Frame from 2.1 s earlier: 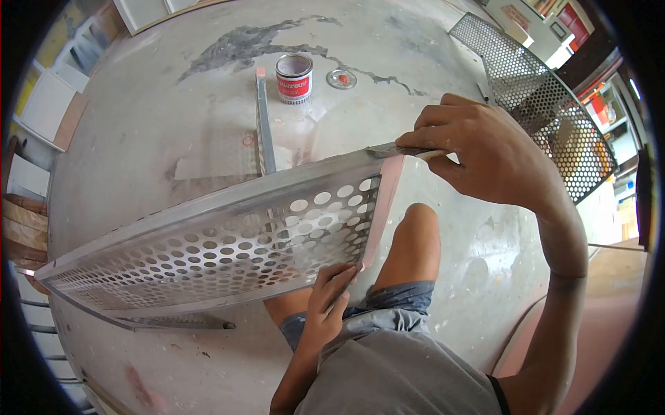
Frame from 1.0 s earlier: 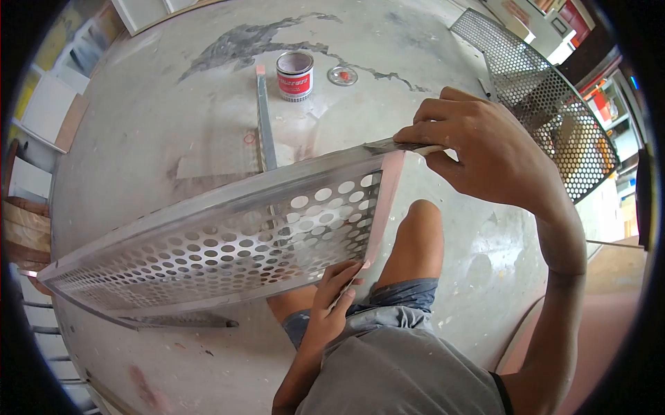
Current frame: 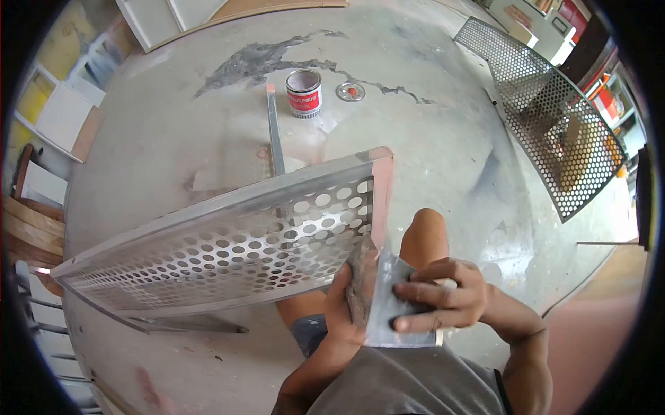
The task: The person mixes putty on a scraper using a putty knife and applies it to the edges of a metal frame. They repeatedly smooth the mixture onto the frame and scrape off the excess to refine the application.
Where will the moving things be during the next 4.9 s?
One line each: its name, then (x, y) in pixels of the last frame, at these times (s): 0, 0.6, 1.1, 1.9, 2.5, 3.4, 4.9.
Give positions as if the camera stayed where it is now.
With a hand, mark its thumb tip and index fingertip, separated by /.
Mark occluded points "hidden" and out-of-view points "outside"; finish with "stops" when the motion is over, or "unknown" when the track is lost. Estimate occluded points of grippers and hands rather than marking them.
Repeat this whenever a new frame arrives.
steel putty knife with wooden grip: (400, 303) (391, 202) (390, 213) (394, 343) (411, 335) (365, 352) (371, 339)
putty-smeared metal scraper: (361, 282) (362, 326) (346, 323) (371, 354) (334, 382) (325, 366) (318, 354)
left hand: (337, 270)/(374, 251) (327, 314)/(348, 297) (312, 314)/(325, 294) (340, 352)/(353, 328) (314, 368)/(331, 357) (317, 378)/(312, 358) (318, 364)/(319, 345)
right hand: (419, 300)/(396, 312) (415, 229)/(399, 194) (405, 239)/(394, 206) (387, 343)/(378, 346) (418, 327)/(404, 327) (377, 354)/(370, 343) (389, 340)/(377, 344)

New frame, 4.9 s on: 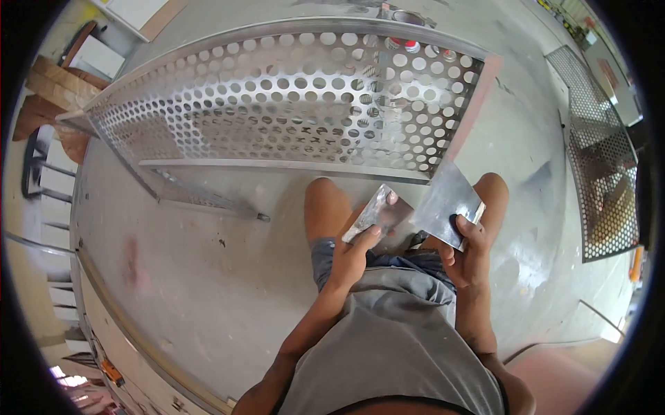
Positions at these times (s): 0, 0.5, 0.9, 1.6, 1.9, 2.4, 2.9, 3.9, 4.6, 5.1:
steel putty knife with wooden grip: (448, 206) (446, 193) (475, 184) (419, 170) (411, 178) (417, 171) (418, 168) (417, 167) (411, 177) (432, 173)
left hand: (374, 228)/(383, 207) (388, 223)/(398, 200) (375, 231)/(385, 215) (383, 222)/(395, 213) (383, 220)/(395, 215) (383, 216)/(394, 212) (382, 219)/(394, 212) (382, 221)/(394, 213) (380, 220)/(393, 210) (369, 200)/(388, 200)
right hand: (466, 213)/(452, 216) (459, 206)/(444, 212) (476, 207)/(467, 196) (432, 172)/(429, 172) (431, 186)/(423, 177) (427, 173)/(422, 169) (426, 170)/(421, 168) (426, 170)/(422, 163) (428, 180)/(423, 176) (436, 190)/(437, 172)

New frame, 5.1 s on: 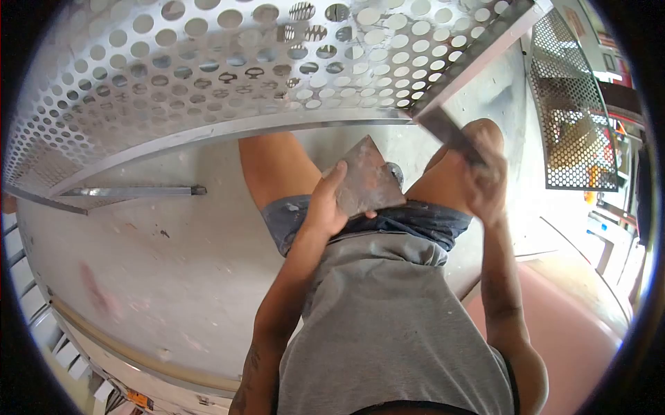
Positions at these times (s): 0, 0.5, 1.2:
steel putty knife with wooden grip: (449, 134) (458, 182) (503, 170)
putty-smeared metal scraper: (366, 181) (390, 208) (414, 231)
left hand: (345, 168)/(370, 161) (356, 197)/(383, 182) (416, 237)/(419, 216)
right hand: (454, 159)/(457, 135) (450, 203)/(453, 184) (508, 186)/(499, 162)

